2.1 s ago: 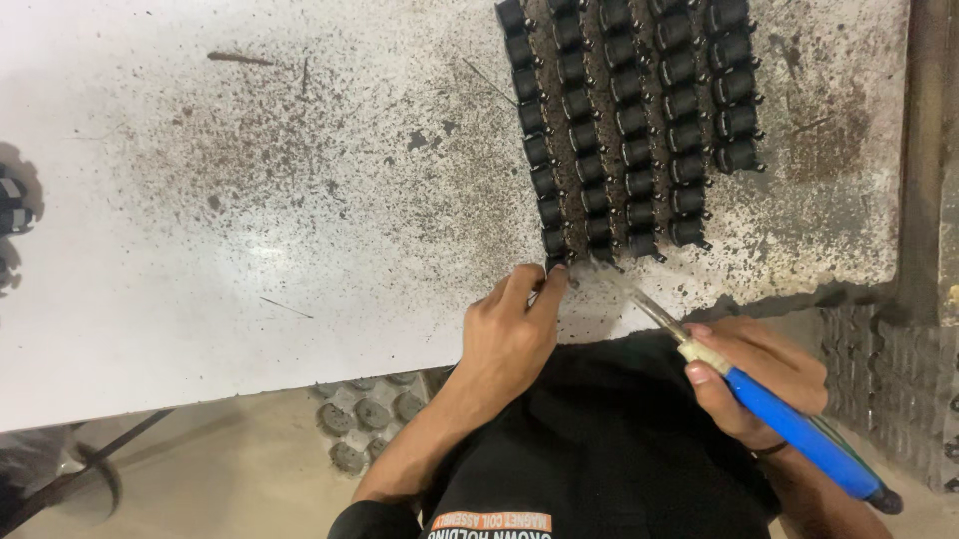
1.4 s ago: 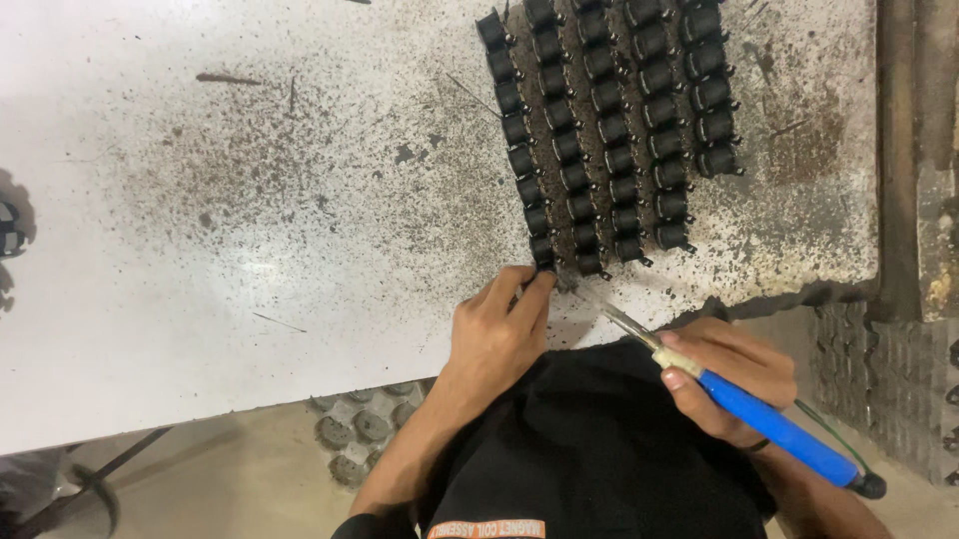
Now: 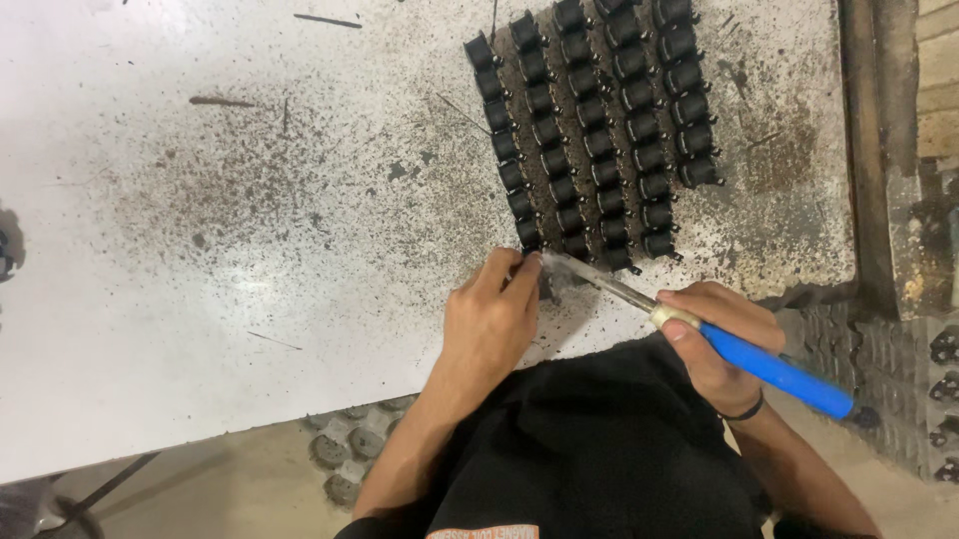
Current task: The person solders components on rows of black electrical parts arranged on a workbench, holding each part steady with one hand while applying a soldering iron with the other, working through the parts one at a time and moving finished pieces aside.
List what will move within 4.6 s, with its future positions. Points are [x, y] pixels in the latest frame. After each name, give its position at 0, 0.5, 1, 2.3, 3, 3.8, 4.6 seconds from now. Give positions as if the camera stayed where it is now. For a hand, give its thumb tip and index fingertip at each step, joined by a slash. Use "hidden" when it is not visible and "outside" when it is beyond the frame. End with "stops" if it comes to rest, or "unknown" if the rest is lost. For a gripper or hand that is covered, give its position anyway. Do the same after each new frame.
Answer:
blue-handled soldering iron: [715, 338] [708, 348] [707, 342] [715, 284] [708, 290] [702, 261] [709, 247]
left hand: [530, 284]/[536, 259] [527, 280]/[533, 260] [530, 270]/[535, 253] [525, 254]/[531, 229] [515, 247]/[523, 231] [500, 221]/[513, 198] [509, 214]/[519, 198]
right hand: [666, 322]/[665, 294] [668, 327]/[668, 297] [665, 326]/[664, 298] [671, 274]/[661, 253] [672, 277]/[660, 250] [660, 248]/[654, 221] [667, 237]/[656, 219]

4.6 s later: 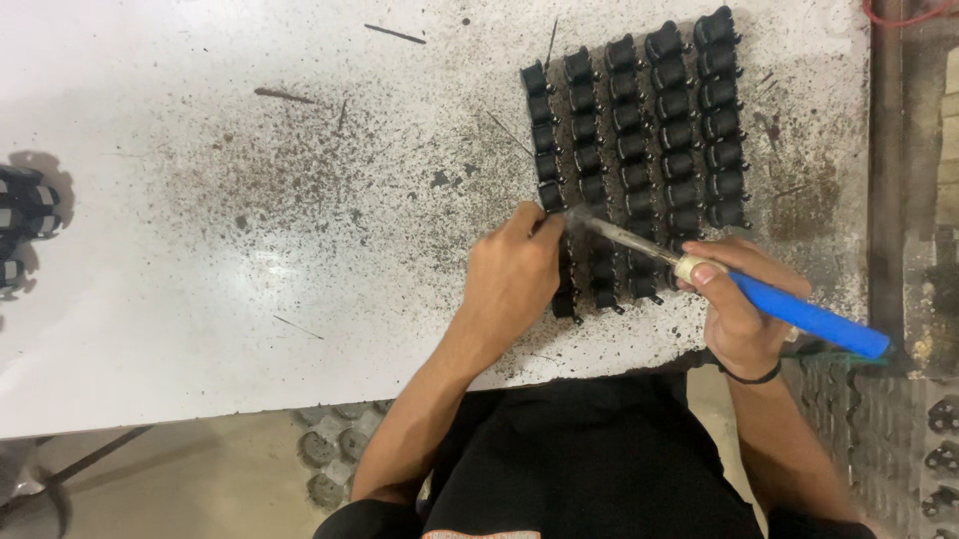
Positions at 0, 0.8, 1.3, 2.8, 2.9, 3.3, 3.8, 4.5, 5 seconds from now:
blue-handled soldering iron: [737, 283] [731, 293] [740, 264] [730, 252] [730, 252] [795, 231] [722, 230] [721, 222] [727, 221]
left hand: [546, 231]/[557, 218] [551, 232]/[557, 217] [520, 180]/[533, 149] [539, 206]/[550, 192] [542, 204]/[550, 193] [549, 205]/[556, 199] [522, 183]/[545, 155] [536, 170]/[547, 164] [539, 180]/[549, 164]
right hand: [697, 270]/[687, 251] [687, 278]/[683, 251] [704, 245]/[695, 229] [696, 231]/[686, 217] [692, 232]/[684, 219] [757, 211]/[742, 198] [683, 207]/[679, 190] [691, 197]/[680, 183] [698, 197]/[684, 184]

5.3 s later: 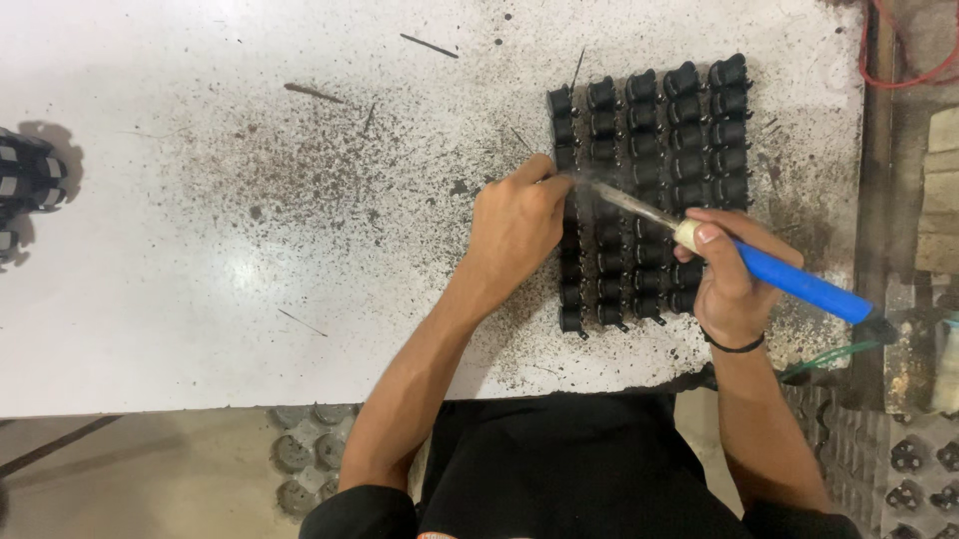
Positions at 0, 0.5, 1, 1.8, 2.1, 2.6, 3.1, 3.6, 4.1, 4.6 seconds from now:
blue-handled soldering iron: [734, 250] [738, 244] [738, 228] [732, 222] [739, 221] [730, 223] [742, 189] stops
thin solder wire: hidden hidden [450, 379] [454, 373] [461, 362] [461, 358] [458, 350] [457, 348] [458, 347] [463, 344]
left hand: [556, 193]/[570, 182] [564, 184]/[568, 178] [546, 132]/[580, 111] [555, 163]/[565, 157] [556, 164]/[567, 159] [557, 159]/[565, 152] [585, 32]/[596, 16] [554, 127]/[567, 121] [562, 129]/[562, 131] [558, 134]/[565, 130]
right hand: [707, 228]/[697, 215] [711, 223]/[702, 209] [710, 201]/[699, 184] [703, 194]/[692, 180] [708, 195]/[696, 181] [701, 196]/[690, 180] [717, 159]/[704, 150] [701, 165]/[694, 146] stops

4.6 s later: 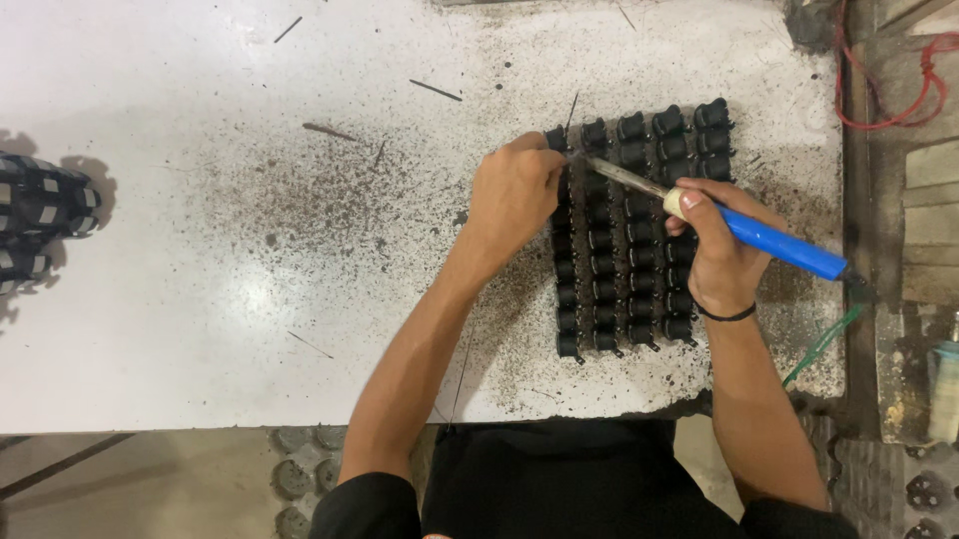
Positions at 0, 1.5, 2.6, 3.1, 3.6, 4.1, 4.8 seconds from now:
blue-handled soldering iron: [721, 219] [715, 186] [724, 182] [811, 176] [766, 177] [762, 178] [773, 175]
thin solder wire: [463, 367] [466, 359] [468, 366] [474, 367] [480, 353] [476, 362] [481, 355]
left hand: [553, 170]/[560, 166] [549, 138]/[560, 136] [553, 135]/[563, 130] [581, 131]/[577, 135] [587, 126]/[602, 115] [597, 127]/[603, 126] [598, 130]/[606, 126]
right hand: [689, 196]/[680, 182] [686, 169]/[679, 153] [694, 159]/[684, 148] [778, 143]/[761, 131] [740, 157]/[731, 144] [737, 157]/[727, 146] [746, 152]/[734, 147]

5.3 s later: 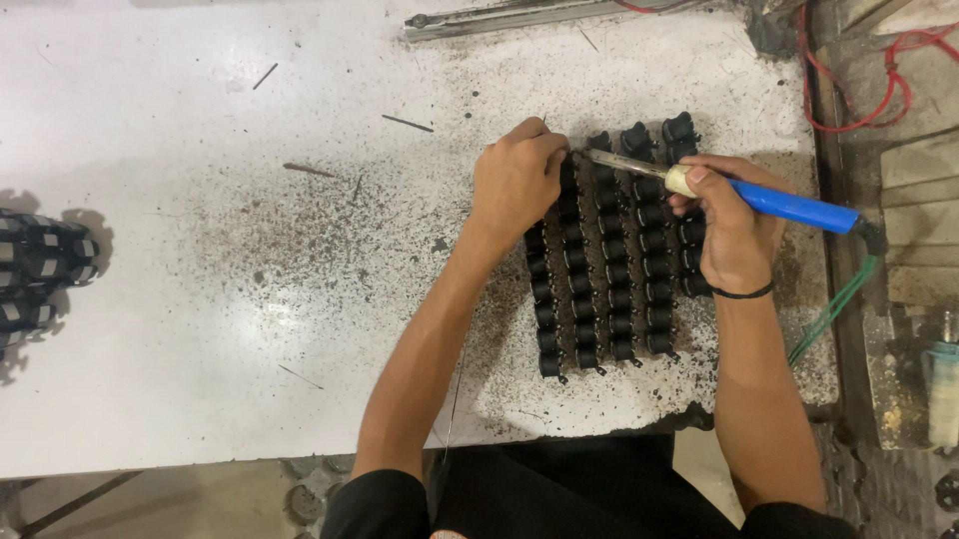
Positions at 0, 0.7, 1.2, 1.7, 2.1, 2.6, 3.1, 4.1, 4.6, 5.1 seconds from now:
blue-handled soldering iron: [725, 192] [725, 229] [728, 225] [730, 228] [724, 227] [731, 263] [728, 262] [727, 264] [741, 290] [732, 288]
thin solder wire: [457, 383] [459, 387] [458, 392] [461, 389] [457, 394] [460, 402] [457, 411] [455, 412] hidden hidden
left hand: [558, 151]/[565, 149] [556, 183]/[566, 173] [561, 179]/[567, 178] [561, 183]/[565, 181] [562, 179]/[564, 174] [558, 208]/[569, 197] [563, 211]/[567, 206] [564, 207]/[568, 202] [560, 237]/[572, 224] [562, 241]/[573, 227]
right hand: [699, 171]/[690, 160] [700, 209]/[695, 193] [701, 207]/[691, 195] [706, 207]/[696, 195] [701, 208]/[693, 193] [707, 243]/[700, 228] [705, 240]/[695, 226] [704, 242]/[693, 229] [716, 270]/[704, 262] [706, 270]/[698, 258]

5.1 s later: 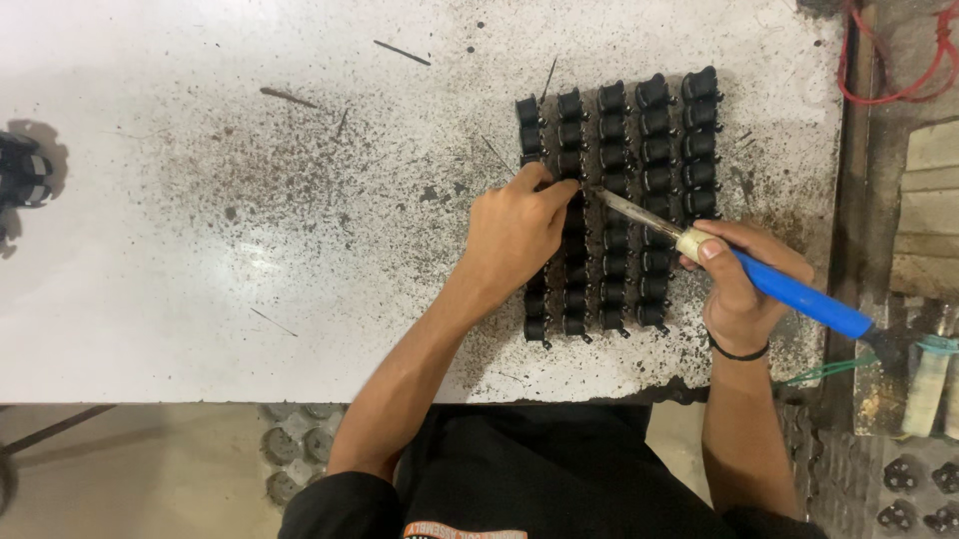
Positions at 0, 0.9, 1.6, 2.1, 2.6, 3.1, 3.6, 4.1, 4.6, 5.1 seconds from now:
blue-handled soldering iron: [736, 264] [742, 261] [736, 265] [740, 302] [738, 301] [739, 297] [747, 303] [755, 303] [743, 334] [743, 330]
left hand: [561, 199]/[574, 185] [563, 196]/[571, 190] [565, 197]/[570, 188] [556, 229]/[571, 214] [562, 233]/[576, 217] [568, 236]/[573, 223] [561, 229]/[571, 222] [568, 222]/[567, 212] [557, 262]/[573, 245] [564, 260]/[575, 246]
right hand: [712, 242]/[704, 228] [718, 237]/[709, 224] [715, 242]/[705, 227] [720, 279]/[711, 267] [717, 279]/[706, 267] [721, 277]/[708, 263] [724, 281]/[714, 269] [729, 280]/[720, 268] [719, 310]/[708, 295] [724, 305]/[708, 293]

